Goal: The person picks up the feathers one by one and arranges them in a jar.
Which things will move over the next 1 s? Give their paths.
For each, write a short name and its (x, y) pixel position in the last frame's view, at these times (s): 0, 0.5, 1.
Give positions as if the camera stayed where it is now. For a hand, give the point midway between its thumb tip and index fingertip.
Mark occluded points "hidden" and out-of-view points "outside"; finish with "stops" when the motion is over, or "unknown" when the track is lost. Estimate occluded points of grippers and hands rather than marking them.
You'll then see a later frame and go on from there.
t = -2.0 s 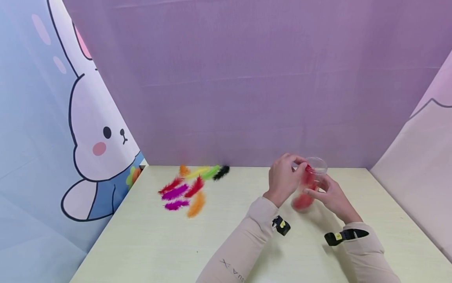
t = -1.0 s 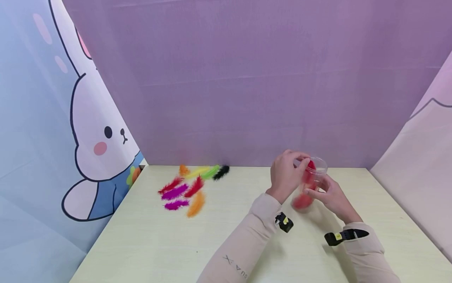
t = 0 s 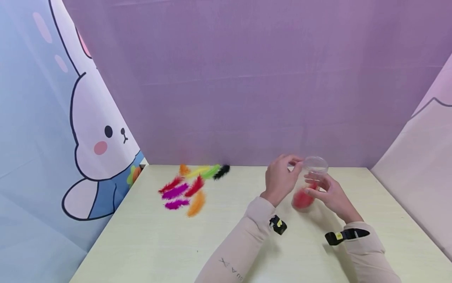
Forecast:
left hand: (302, 162) (278, 174) (250, 184)

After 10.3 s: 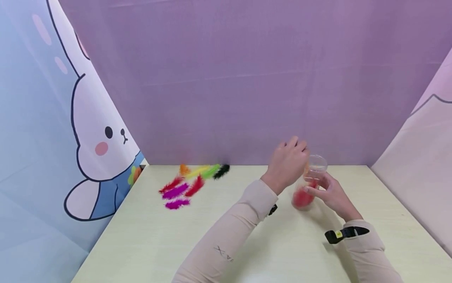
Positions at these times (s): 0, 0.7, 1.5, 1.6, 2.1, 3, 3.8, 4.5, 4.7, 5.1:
orange feather: (307, 169) (308, 175) (303, 188) stops
magenta feather: (177, 204) (177, 204) (177, 204) (177, 204) (177, 204) (177, 204) (177, 204) (178, 200) (181, 197) (190, 194)
left hand: (304, 154) (307, 160) (291, 163) (285, 166) (255, 178) (189, 189) (160, 205) (162, 203) (165, 197) (176, 188)

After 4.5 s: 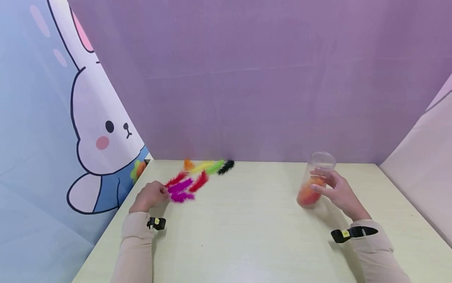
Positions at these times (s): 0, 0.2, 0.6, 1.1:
magenta feather: (182, 197) (185, 194) (194, 192) (201, 186)
left hand: (166, 198) (169, 192) (180, 185) (191, 180)

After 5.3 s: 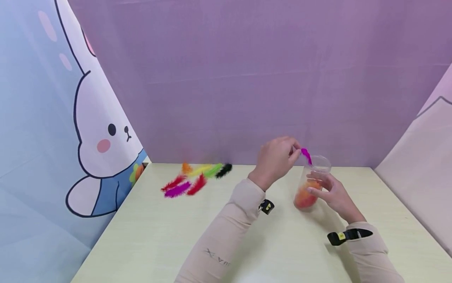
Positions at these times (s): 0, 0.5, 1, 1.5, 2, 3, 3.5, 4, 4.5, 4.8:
magenta feather: (307, 156) (309, 160) (310, 166) (310, 171) (304, 194) stops
left hand: (299, 150) (302, 155) (305, 159) (307, 162) (305, 161) (237, 177) (208, 181) (187, 186) (183, 195) (183, 194)

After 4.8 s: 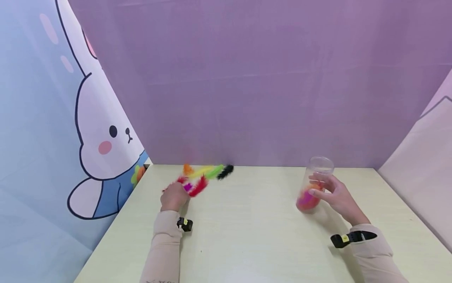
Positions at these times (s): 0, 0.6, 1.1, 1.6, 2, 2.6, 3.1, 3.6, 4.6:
red feather: (200, 186) (200, 182) (205, 174) (211, 182) (216, 182) (229, 175) (245, 166) (267, 156) (297, 146)
left hand: (183, 196) (188, 190) (189, 183) (201, 177) (208, 175) (219, 168) (232, 160) (250, 151) (276, 143)

